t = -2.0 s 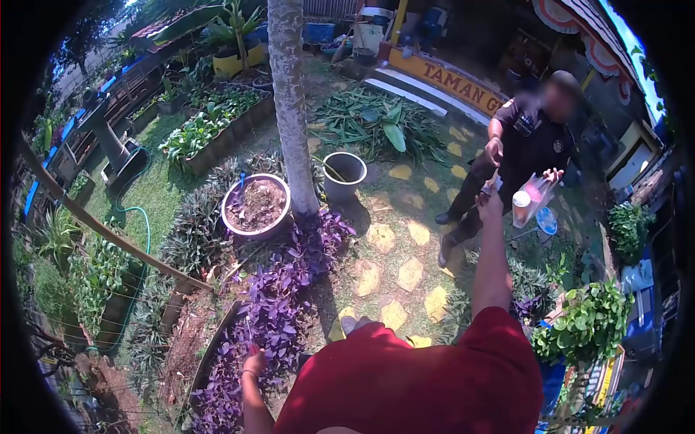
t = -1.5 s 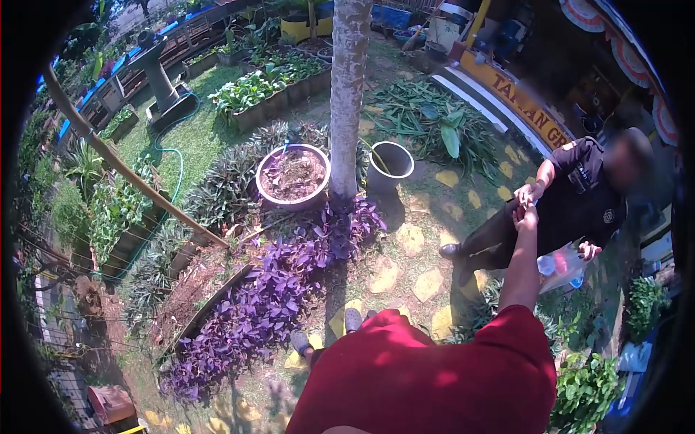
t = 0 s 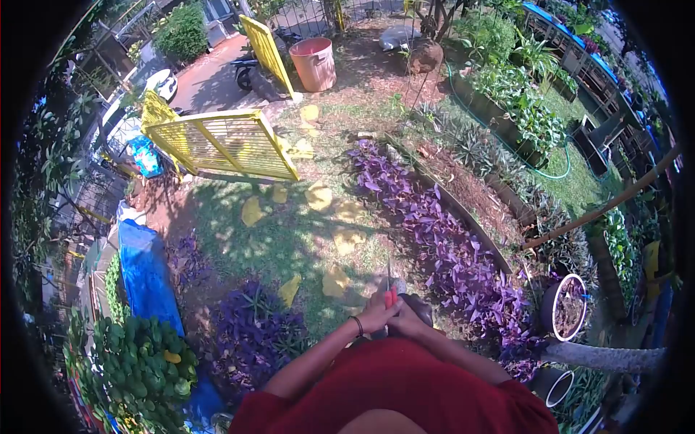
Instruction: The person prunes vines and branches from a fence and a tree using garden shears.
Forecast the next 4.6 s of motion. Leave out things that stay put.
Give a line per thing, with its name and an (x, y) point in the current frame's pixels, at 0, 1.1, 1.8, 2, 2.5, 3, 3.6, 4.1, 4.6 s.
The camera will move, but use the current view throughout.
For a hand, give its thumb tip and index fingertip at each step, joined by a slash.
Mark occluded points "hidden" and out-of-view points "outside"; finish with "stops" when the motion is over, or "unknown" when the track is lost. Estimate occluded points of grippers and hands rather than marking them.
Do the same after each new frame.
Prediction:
red-handled garden shears: (390, 295) (350, 136) (354, 88) (345, 57) (354, 51) (359, 45) (367, 11) (359, 6) outside
yellow metal gate leaf: (267, 54) (267, 54) (267, 54) (267, 54) (267, 54) (272, 15) (274, 20) (274, 17) (251, 52)
left hand: (400, 306)/(389, 300) (264, 99)/(265, 98) (295, 69)/(293, 73) (298, 44)/(297, 47) (301, 43)/(300, 47) (270, 25)/(264, 23) (268, 30)/(261, 29) (276, 23)/(269, 22) (337, 4)/(337, 7)
right hand: (383, 319)/(385, 301) (350, 149)/(352, 151) (348, 92)/(350, 97) (341, 58)/(345, 63) (348, 54)/(351, 57) (356, 43)/(357, 48) (365, 12)/(366, 15) (358, 7)/(359, 8) outside/(349, 1)

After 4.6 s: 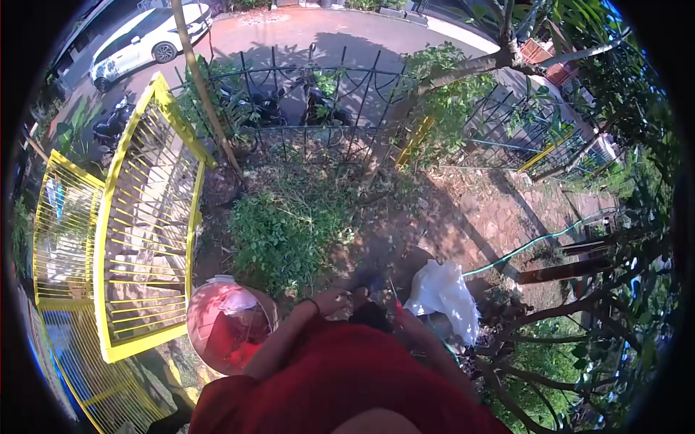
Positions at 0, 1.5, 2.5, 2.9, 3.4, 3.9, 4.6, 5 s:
red-handled garden shears: (397, 304) (422, 188) (424, 178) (426, 173) (428, 187) (423, 180) (385, 136) (370, 121)
thin leafy vine strand: hidden hidden hidden (336, 82) (334, 86) (338, 82) (323, 148) (318, 179)
left hand: (348, 302)/(349, 293) (331, 79)/(331, 79) (346, 87)/(339, 86) (344, 80)/(333, 86) (338, 90)/(336, 91) (345, 82)/(341, 83) (321, 148)/(322, 152) (313, 167)/(302, 181)
right hand: (392, 315)/(393, 317) (419, 187)/(417, 199) (421, 177)/(420, 190) (423, 173)/(422, 182) (421, 185)/(420, 194) (417, 181)/(417, 192) (385, 136)/(385, 141) (368, 121)/(372, 130)

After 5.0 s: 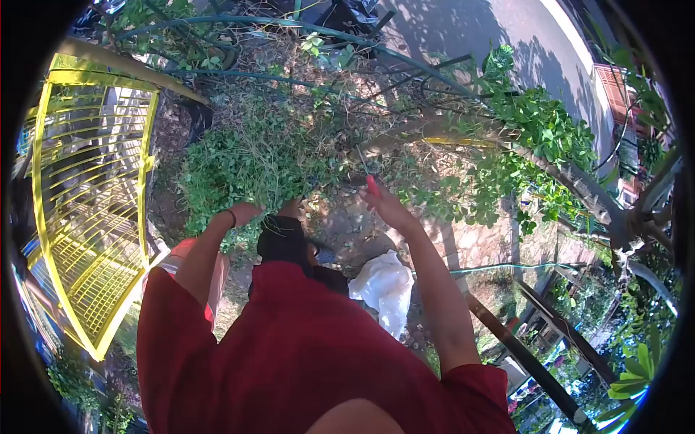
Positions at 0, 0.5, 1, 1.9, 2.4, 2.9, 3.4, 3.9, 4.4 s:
red-handled garden shears: (370, 180) (358, 207) (359, 224) (349, 176) (346, 132) (356, 138) (355, 120) (349, 135) (353, 135)
left hand: (265, 207)/(251, 208) (331, 76)/(337, 91) (338, 76)/(343, 80) (305, 104)/(306, 104) (329, 86)/(337, 90) (326, 96)/(330, 99) (315, 96)/(316, 100) (326, 71)/(335, 75) (332, 82)/(329, 84)
right hand: (364, 191)/(368, 191) (354, 214)/(355, 220) (354, 230)/(353, 234) (345, 183)/(346, 188) (341, 135)/(338, 142) (350, 141)/(351, 153) (348, 123)/(349, 134) (343, 137)/(344, 149) (347, 138)/(349, 149)

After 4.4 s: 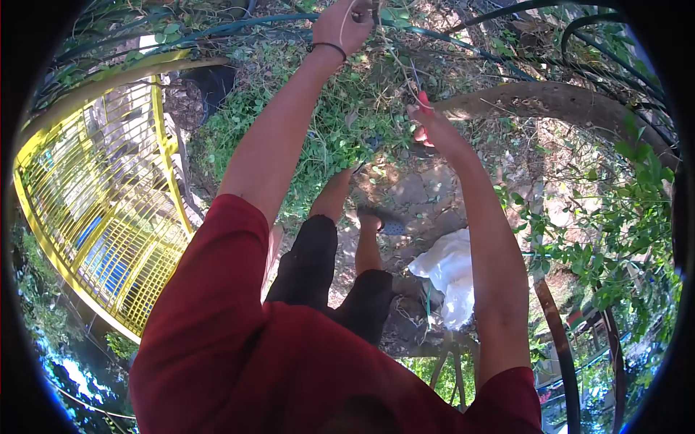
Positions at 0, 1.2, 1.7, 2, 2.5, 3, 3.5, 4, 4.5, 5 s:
red-handled garden shears: (421, 100) (363, 91) (400, 101) (382, 74) (382, 45) (378, 101) (418, 214) (433, 221) (446, 219) (470, 161)
dry vine piece: hidden hidden hidden (341, 20) (340, 35) (267, 102) hidden hidden hidden hidden
dry vine piece: hidden hidden hidden hidden hidden hidden hidden (416, 2) (370, 71) (325, 199)
left hand: (366, 6)/(363, 10) (322, 44)/(315, 50) (314, 25)/(313, 43) (326, 6)/(322, 30) (293, 22)/(289, 43) (251, 96)/(249, 120) (305, 121)/(292, 101) outside (372, 91)/(368, 103) (319, 188)/(309, 185)
right hand: (410, 108)/(416, 124) (353, 106)/(367, 123) (388, 117)/(394, 121) (371, 89)/(378, 94) (371, 45)/(370, 68) (363, 110)/(373, 129) (407, 229)/(411, 233) (419, 238)/(425, 243) (431, 235)/(434, 237) (451, 177)/(455, 186)

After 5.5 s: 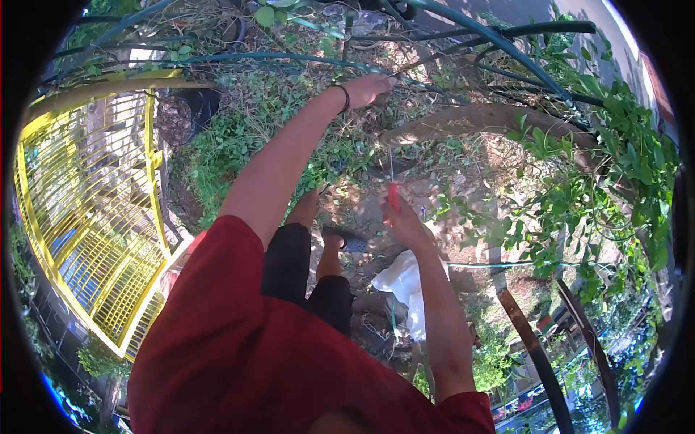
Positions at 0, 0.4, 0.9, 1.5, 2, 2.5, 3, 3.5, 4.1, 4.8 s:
red-handled garden shears: (392, 192) (390, 219) (400, 227) (414, 179) (438, 125) (419, 143) (403, 190) (405, 190) (401, 204) (394, 195)
dry vine piece: hidden hidden hidden (436, 98) (431, 93) (381, 106) (337, 136) hidden hidden hidden
left hand: (398, 82)/(389, 75) (418, 26)/(424, 33) (401, 100)/(399, 100) (426, 88)/(434, 89) (426, 91)/(431, 93) (378, 108)/(377, 118) (336, 131)/(334, 138) (384, 61)/(382, 53) (418, 70)/(421, 57) unknown
right hand: (382, 200)/(385, 207) (379, 227)/(380, 232) (390, 233)/(393, 239) (407, 180)/(397, 186) (432, 120)/(420, 131) (412, 143)/(405, 158) (393, 192)/(392, 200) (395, 195)/(395, 200) (393, 208)/(393, 212) (387, 199)/(387, 203)

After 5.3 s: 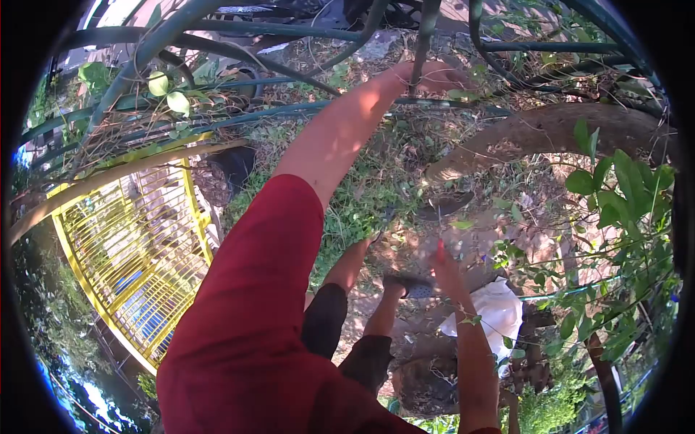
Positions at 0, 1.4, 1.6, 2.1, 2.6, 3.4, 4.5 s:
red-handled garden shears: (440, 248) (448, 250) (444, 250) (439, 244) (396, 157) (401, 133) (419, 273)
long dry vine strand: hidden hidden hidden (375, 69) (381, 72) (376, 76) (365, 266)
right hand: (430, 255)/(432, 257) (438, 256)/(446, 260) (435, 257)/(442, 259) (429, 252)/(435, 256) (387, 157)/(384, 171) (390, 131)/(391, 145) (412, 285)/(424, 278)

